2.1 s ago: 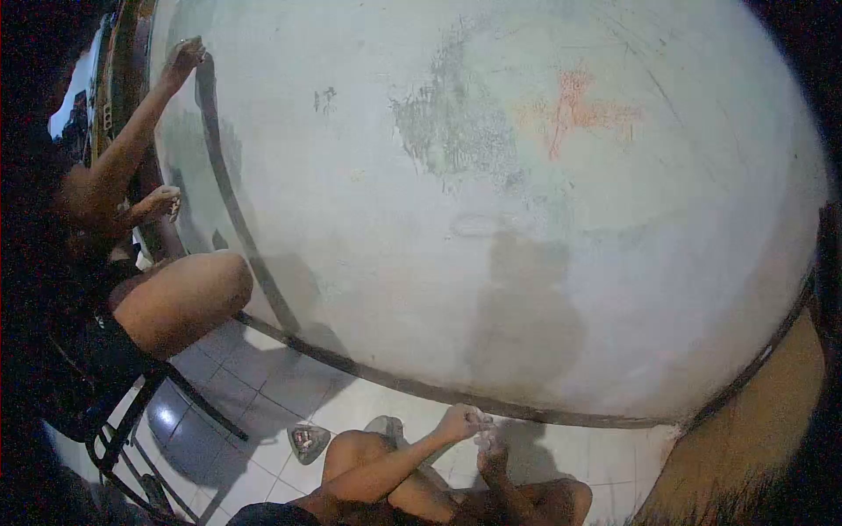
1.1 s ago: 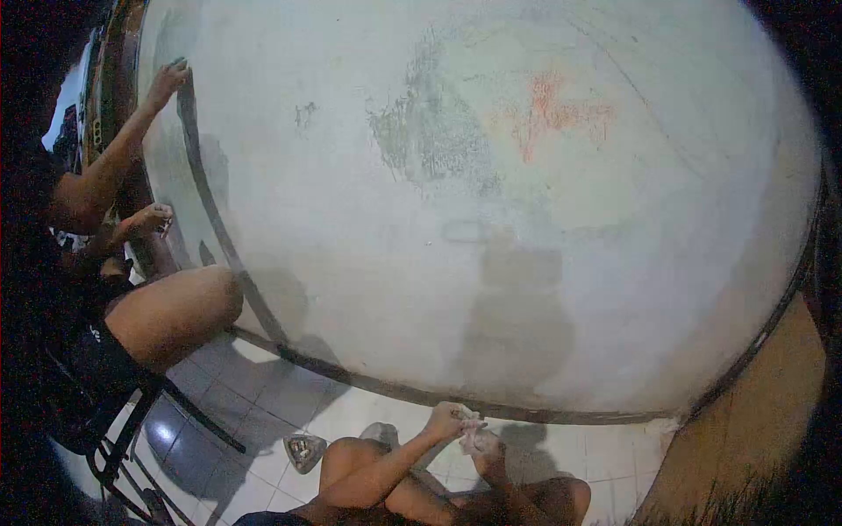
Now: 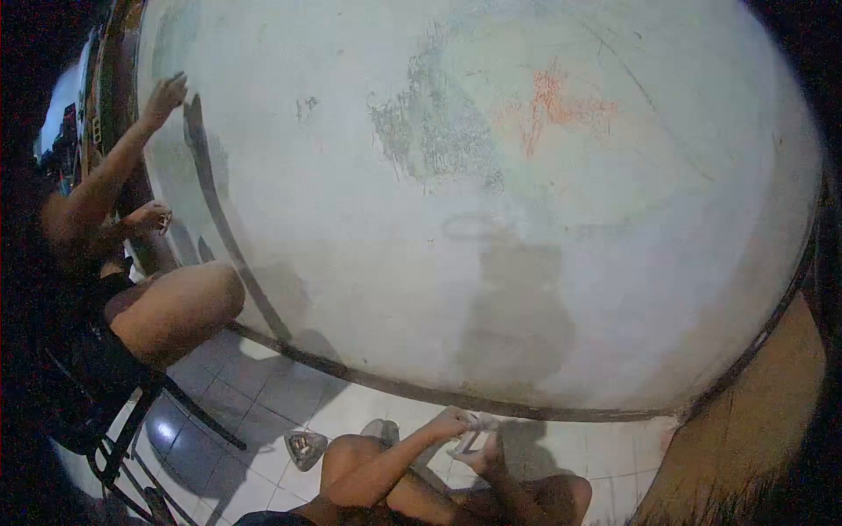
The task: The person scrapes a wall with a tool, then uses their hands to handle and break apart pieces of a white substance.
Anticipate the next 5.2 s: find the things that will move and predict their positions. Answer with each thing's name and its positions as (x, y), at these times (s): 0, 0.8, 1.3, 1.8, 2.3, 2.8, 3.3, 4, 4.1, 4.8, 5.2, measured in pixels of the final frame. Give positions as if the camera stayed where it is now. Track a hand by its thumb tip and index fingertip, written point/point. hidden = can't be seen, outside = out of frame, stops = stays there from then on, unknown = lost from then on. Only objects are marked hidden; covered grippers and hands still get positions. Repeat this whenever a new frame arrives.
narrow scraper tool: (475, 427) (475, 425) (474, 421) (482, 432) (482, 431) (480, 427) (470, 424) (473, 429) (474, 430) (493, 430) (541, 254)
small lump of white substance: (466, 418) (463, 419) (462, 417) (465, 424) (465, 424) (462, 417) (454, 405) (457, 408) (456, 408) (463, 402) (462, 400)
left hand: (471, 427)/(469, 429) (473, 429)/(471, 426) (468, 424)/(459, 427) (471, 436)/(464, 429) (469, 440)/(466, 432) (466, 428)/(468, 427) (466, 416)/(465, 408) (474, 417)/(461, 419) (474, 418)/(461, 420) (482, 409)/(478, 404) (479, 408)/(477, 400)
right hand: (451, 451)/(480, 418) (455, 448)/(485, 417) (463, 440)/(488, 410) (493, 430)/(489, 423) (493, 428)/(488, 427) (496, 427)/(495, 422) (480, 438)/(479, 433) (467, 436)/(470, 441) (466, 437)/(469, 440) (482, 430)/(481, 431) (540, 272)/(552, 270)

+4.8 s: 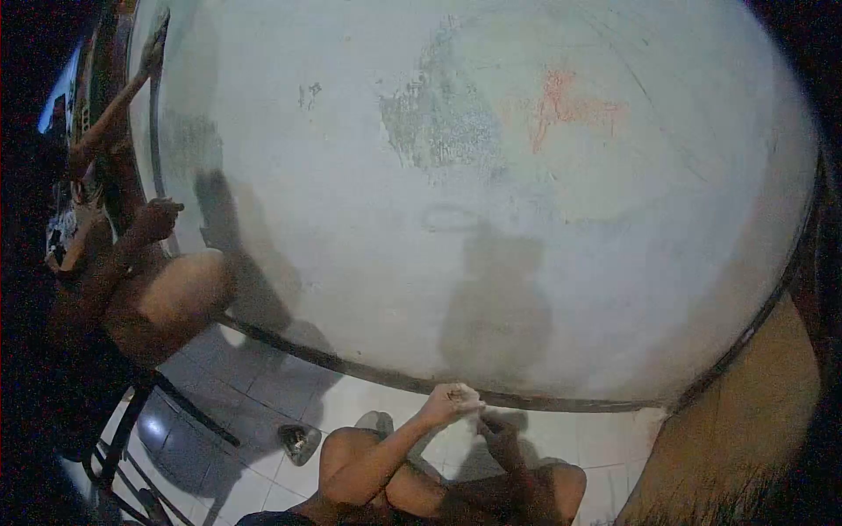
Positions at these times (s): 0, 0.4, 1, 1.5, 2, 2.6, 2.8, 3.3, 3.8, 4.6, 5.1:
narrow scraper tool: (488, 422) (544, 249) (519, 165) (512, 176) (528, 225) (524, 226) (495, 141) (515, 209) (525, 222) (502, 177) (522, 221)
small lump of white substance: (459, 394) (459, 393) (467, 401) (458, 407) (460, 416) hidden hidden hidden hidden (437, 415) (428, 420)
left hand: (478, 402)/(474, 397) (476, 401)/(474, 392) (478, 415)/(472, 403) (471, 420)/(467, 411) (471, 429)/(463, 411) (455, 432)/(455, 413) (459, 431)/(459, 411) (444, 427)/(439, 411) (443, 427)/(440, 412) (441, 427)/(438, 411) (437, 431)/(429, 416)
right hand: (478, 423)/(476, 423) (542, 267)/(554, 265) (527, 186)/(529, 183) (526, 202)/(525, 194) (539, 238)/(538, 233) (533, 238)/(533, 236) (515, 184)/(511, 164) (526, 226)/(525, 212) (532, 236)/(532, 225) (515, 198)/(514, 188) (530, 228)/(530, 229)

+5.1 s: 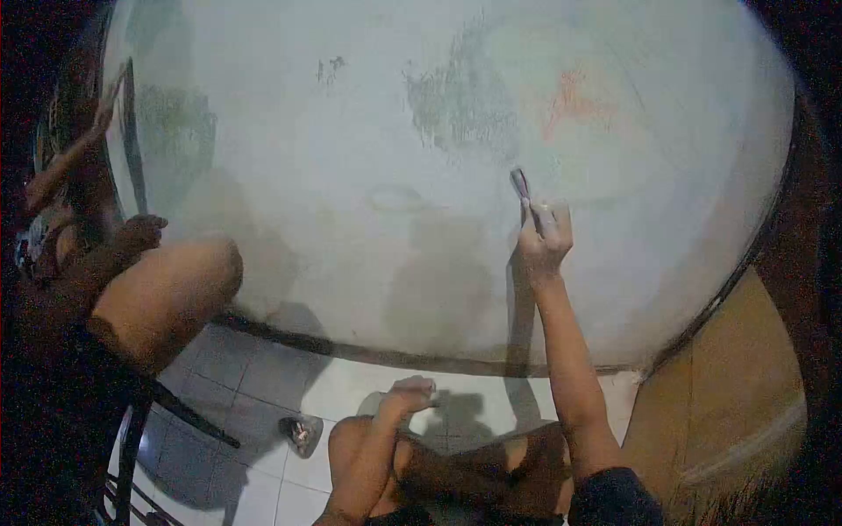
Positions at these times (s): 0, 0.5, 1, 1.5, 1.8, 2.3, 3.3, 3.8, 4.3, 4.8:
narrow scraper tool: (524, 192) (529, 267) (512, 352) (482, 372) (476, 366) (471, 366) (481, 370) stops
small lump of white substance: (430, 393) (441, 389) (453, 385) (466, 370) (463, 366) (457, 365) (464, 380) stops
left hand: (442, 402)/(430, 389) (442, 404)/(433, 390) (462, 394)/(450, 388) (482, 373)/(477, 374) (479, 370)/(476, 372) (471, 371)/(468, 372) (479, 382)/(472, 383) (486, 384)/(476, 384) (478, 381)/(467, 383) (479, 381)/(470, 381)
right hand: (531, 198)/(531, 199) (537, 279)/(537, 274) (517, 359)/(510, 356) (489, 378)/(482, 383) (485, 386)/(488, 380) (481, 388)/(489, 377) (492, 382)/(513, 351) (494, 376)/(497, 368) (497, 378)/(511, 355) (494, 372)/(510, 354)

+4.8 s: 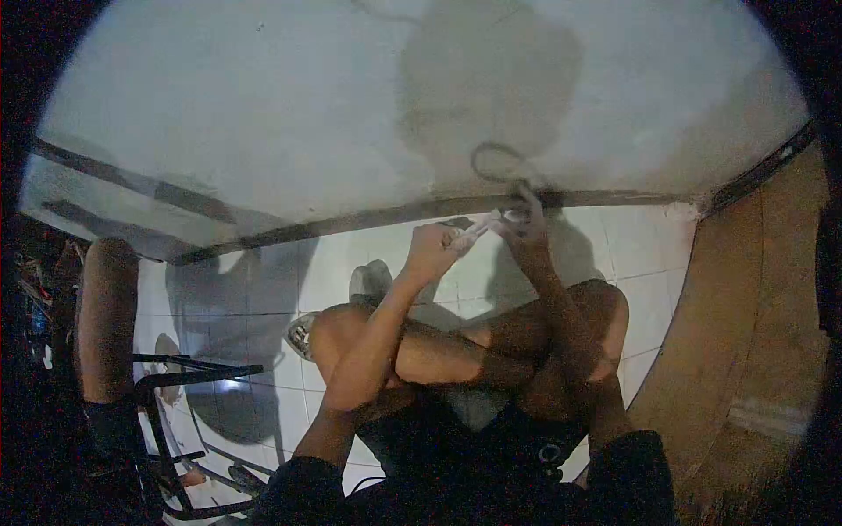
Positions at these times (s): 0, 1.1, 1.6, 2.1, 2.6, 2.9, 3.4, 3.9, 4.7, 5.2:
narrow scraper tool: (479, 229) (467, 215) (489, 232) (483, 223) (479, 221) (492, 234) (499, 238) (493, 235) (496, 240) (489, 238)
small lump of white substance: (455, 241) (449, 234) (466, 250) (459, 242) (453, 239) (467, 241) (472, 257) stops
left hand: (473, 241)/(463, 241) (461, 231)/(461, 242) (481, 249)/(476, 261) (467, 242)/(465, 240) (462, 242)/(461, 241) (479, 242)/(477, 238) (486, 259)/(481, 258) (487, 272)/(480, 264) (493, 273)/(487, 260) (486, 260)/(479, 260)
right hand: (492, 227)/(514, 196) (492, 232)/(508, 196) (502, 220)/(500, 210) (500, 235)/(513, 205) (500, 223)/(529, 186) (497, 232)/(497, 225) (497, 235)/(495, 233) (496, 244)/(495, 239) (498, 247)/(502, 244) (487, 251)/(492, 246)

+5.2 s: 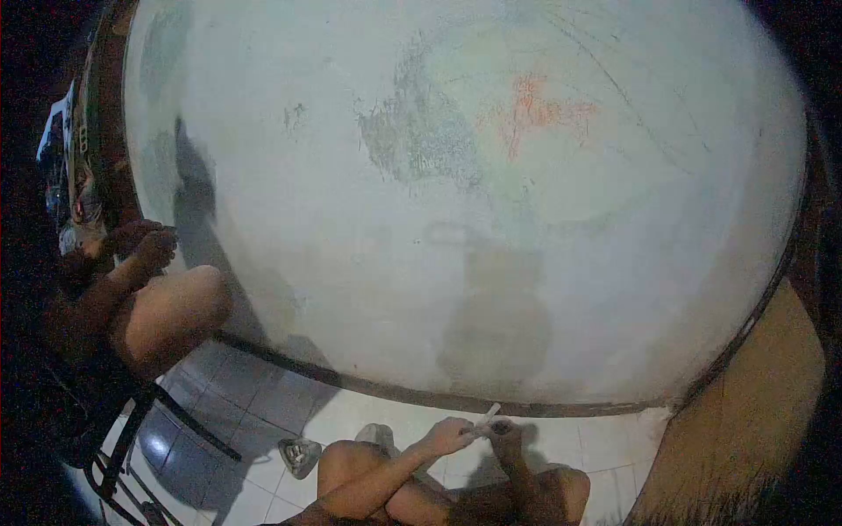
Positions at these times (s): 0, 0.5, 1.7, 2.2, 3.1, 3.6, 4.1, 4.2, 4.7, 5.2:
narrow scraper tool: (485, 419) (486, 423) (507, 417) (514, 397) (480, 196) (469, 168) (479, 172) (473, 162) (480, 172) (502, 221)
left hand: (481, 433)/(474, 435) (479, 435)/(470, 433) (475, 434)/(469, 430) (461, 453)/(458, 441) (452, 464)/(444, 450) (453, 460)/(447, 446) (452, 458)/(450, 440) (451, 457)/(450, 437) (445, 454)/(442, 438) (442, 455)/(442, 439)
right hand: (482, 428)/(487, 426) (485, 428)/(488, 429) (502, 419)/(502, 422) (508, 392)/(514, 385) (498, 219)/(490, 201) (490, 204)/(484, 169) (495, 213)/(489, 174) (491, 206)/(487, 165) (490, 218)/(490, 176) (514, 237)/(507, 210)

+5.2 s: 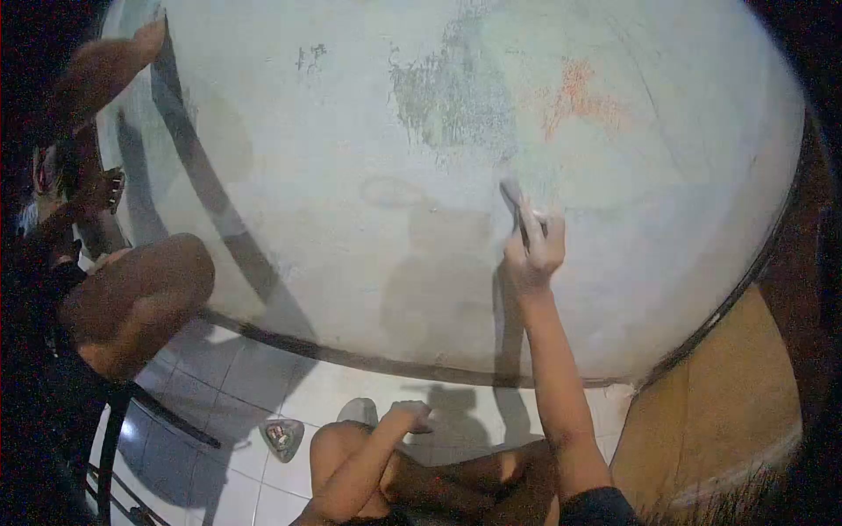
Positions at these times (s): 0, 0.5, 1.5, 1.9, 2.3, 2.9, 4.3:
narrow scraper tool: (516, 204) (519, 232) (467, 407) (454, 410) (454, 410) (452, 408) (461, 402)
left hand: (431, 429)/(428, 412) (431, 430)/(424, 414) (450, 410)/(442, 393) (446, 408)/(448, 401) (444, 411)/(444, 406) (449, 410)/(442, 405) (467, 405)/(460, 395)
right hand: (524, 220)/(524, 194) (521, 252)/(526, 226) (473, 412)/(471, 403) (453, 414)/(451, 407) (454, 420)/(455, 412) (452, 417)/(447, 410) (459, 410)/(462, 405)

